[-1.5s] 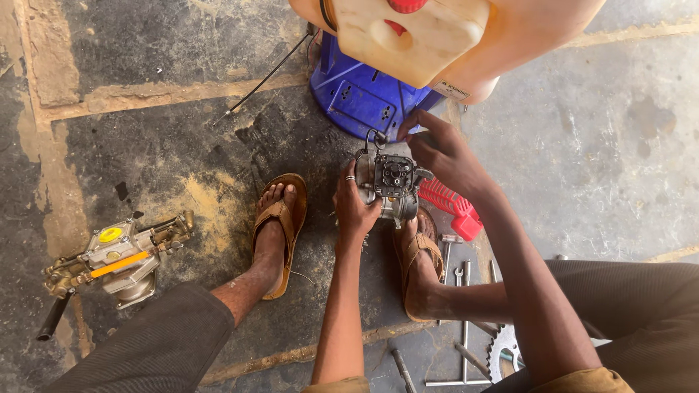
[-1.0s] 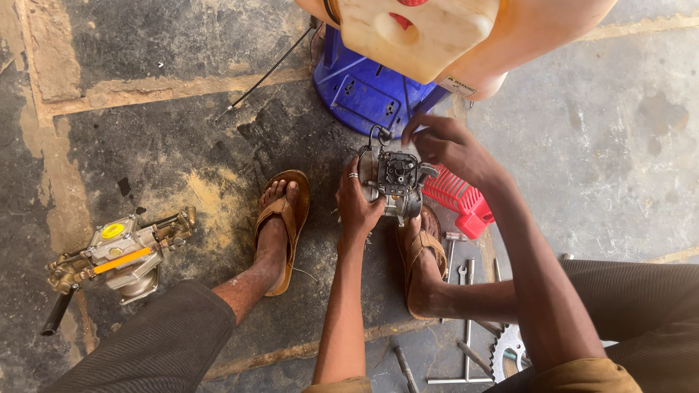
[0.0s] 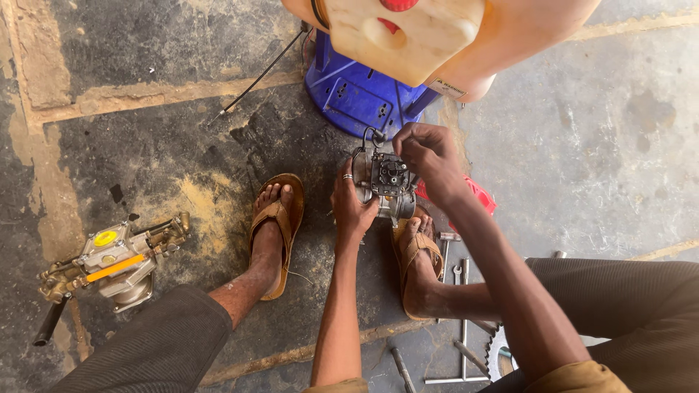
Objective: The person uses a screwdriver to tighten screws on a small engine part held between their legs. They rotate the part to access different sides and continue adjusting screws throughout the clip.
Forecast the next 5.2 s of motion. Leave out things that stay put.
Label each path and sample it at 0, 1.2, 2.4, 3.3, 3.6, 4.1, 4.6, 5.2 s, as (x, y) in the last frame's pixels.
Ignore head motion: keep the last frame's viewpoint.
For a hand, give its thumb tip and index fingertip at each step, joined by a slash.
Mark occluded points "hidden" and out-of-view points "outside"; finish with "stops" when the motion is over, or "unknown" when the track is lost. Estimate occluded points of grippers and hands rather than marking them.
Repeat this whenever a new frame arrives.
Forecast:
small metal and black engine: (386, 183) (389, 185) (387, 187) (384, 184) (373, 179) (357, 188) (347, 195) (321, 194)
left hand: (382, 189)/(348, 151) (384, 192)/(354, 150) (383, 194)/(355, 153) (383, 193)/(348, 154) (373, 190)/(335, 155) (355, 205)/(324, 170) (342, 206)/(308, 182) (312, 212)/(283, 201)
right hand: (403, 147)/(398, 154) (395, 143)/(397, 149) (385, 143)/(386, 153) (371, 141)/(370, 146) (468, 163)/(451, 152) (526, 199)/(516, 187) (509, 220)/(490, 203) (524, 226)/(501, 190)

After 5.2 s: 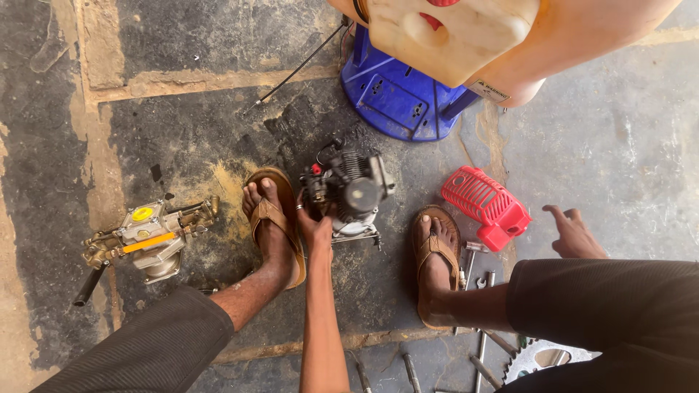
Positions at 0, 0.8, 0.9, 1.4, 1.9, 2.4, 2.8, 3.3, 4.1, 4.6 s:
small metal and black engine: (347, 190) (341, 188) (343, 187) (356, 193) (361, 193) (361, 193) (359, 193) (362, 195) (361, 193) (360, 190)
green T-handle screwdriver: hidden (583, 187) (529, 183) (391, 187) (402, 177) (400, 186) hidden hidden (419, 200) (408, 195)
left hand: (336, 207)/(309, 194) (326, 217)/(349, 167) (325, 204)/(355, 167) (379, 218)/(363, 170) (384, 216)/(373, 167) (389, 214)/(376, 167) (391, 214)/(376, 167) (384, 235)/(393, 188) (381, 220)/(386, 176) (383, 215)/(386, 170)
right hand: (560, 244)/(538, 202) (566, 195)/(533, 190) (524, 200)/(494, 184) (391, 198)/(379, 176) (401, 184)/(392, 163) (415, 191)/(398, 173) (402, 202)/(400, 188) (405, 235)/(385, 229) (418, 217)/(428, 199) (413, 206)/(399, 172)

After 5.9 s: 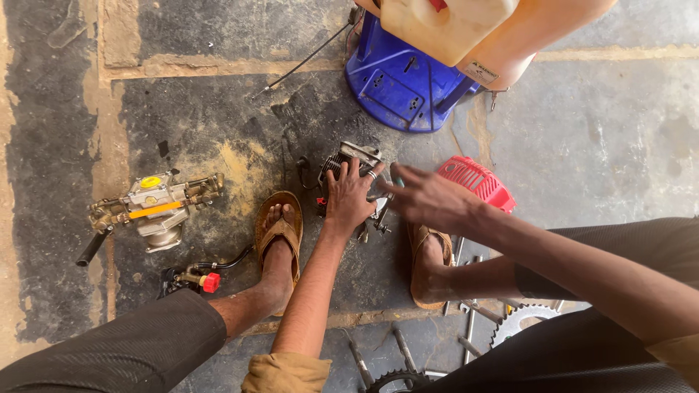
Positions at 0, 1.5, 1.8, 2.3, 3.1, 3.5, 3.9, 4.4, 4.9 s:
green T-handle screwdriver: (395, 179) (412, 180) (401, 197) (412, 186) (418, 184) (407, 188) (403, 184) (402, 183) (400, 191)
right hand: (407, 210)/(378, 203) (400, 200)/(403, 158) (413, 200)/(391, 190) (410, 197)/(404, 178) (416, 199)/(422, 189) (401, 210)/(396, 177) (411, 188)/(399, 143) (405, 211)/(390, 187) (418, 203)/(390, 194)

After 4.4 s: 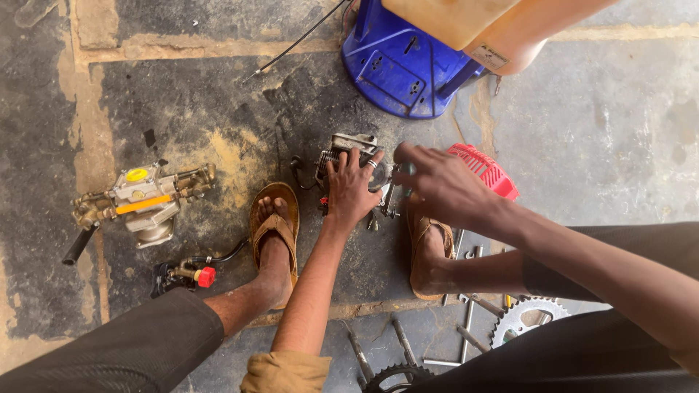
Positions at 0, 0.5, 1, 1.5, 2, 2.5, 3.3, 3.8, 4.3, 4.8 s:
green T-handle screwdriver: (402, 172) (399, 180) (421, 169) (408, 174) (395, 166) (417, 163) (402, 168) (406, 164) (405, 153) (404, 171)
right hand: (405, 202)/(389, 178) (417, 192)/(389, 183) (405, 184)/(433, 168) (399, 198)/(404, 163) (406, 175)/(401, 160) (398, 174)/(423, 145) (394, 188)/(400, 166) (398, 173)/(399, 162) (416, 165)/(409, 151) (390, 188)/(404, 165)

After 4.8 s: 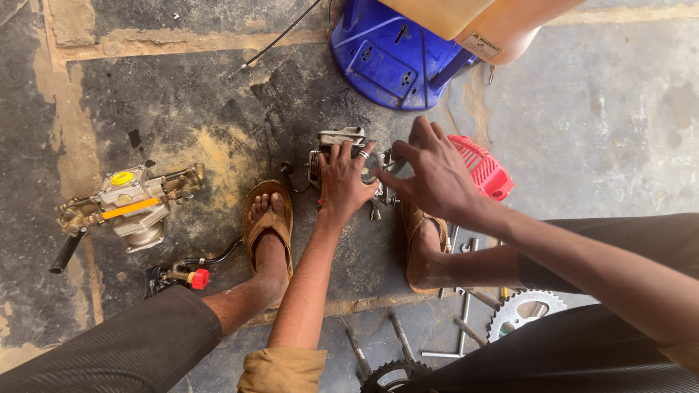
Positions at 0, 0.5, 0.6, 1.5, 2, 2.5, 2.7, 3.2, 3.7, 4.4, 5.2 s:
green T-handle screwdriver: (398, 165) (404, 151) (408, 155) (408, 153) (394, 159) (397, 163) (399, 169) (402, 156) (411, 149) (415, 139) (400, 142)
right hand: (384, 183)/(397, 159) (409, 166)/(395, 123) (409, 167)/(408, 136) (397, 182)/(395, 154) (428, 167)/(400, 142) (406, 173)/(391, 156) (386, 183)/(403, 159) (418, 166)/(387, 150) (424, 179)/(411, 165) (411, 155)/(410, 147) (411, 160)/(390, 146)

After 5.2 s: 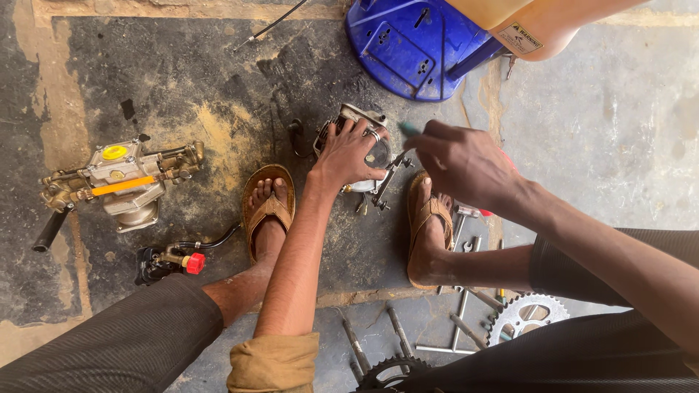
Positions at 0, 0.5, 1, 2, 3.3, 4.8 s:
green T-handle screwdriver: (413, 134) (396, 166) (396, 165) hidden (400, 160) (402, 166)
left hand: (387, 177)/(384, 133) (384, 180)/(385, 137) (384, 179)/(382, 136) (364, 158)/(392, 135) (372, 178)/(390, 136) (376, 176)/(392, 136)
right hand: (423, 154)/(401, 138) (429, 175)/(379, 151) (432, 174)/(387, 144) (416, 182)/(395, 170) (430, 164)/(403, 155) (395, 179)/(409, 159)

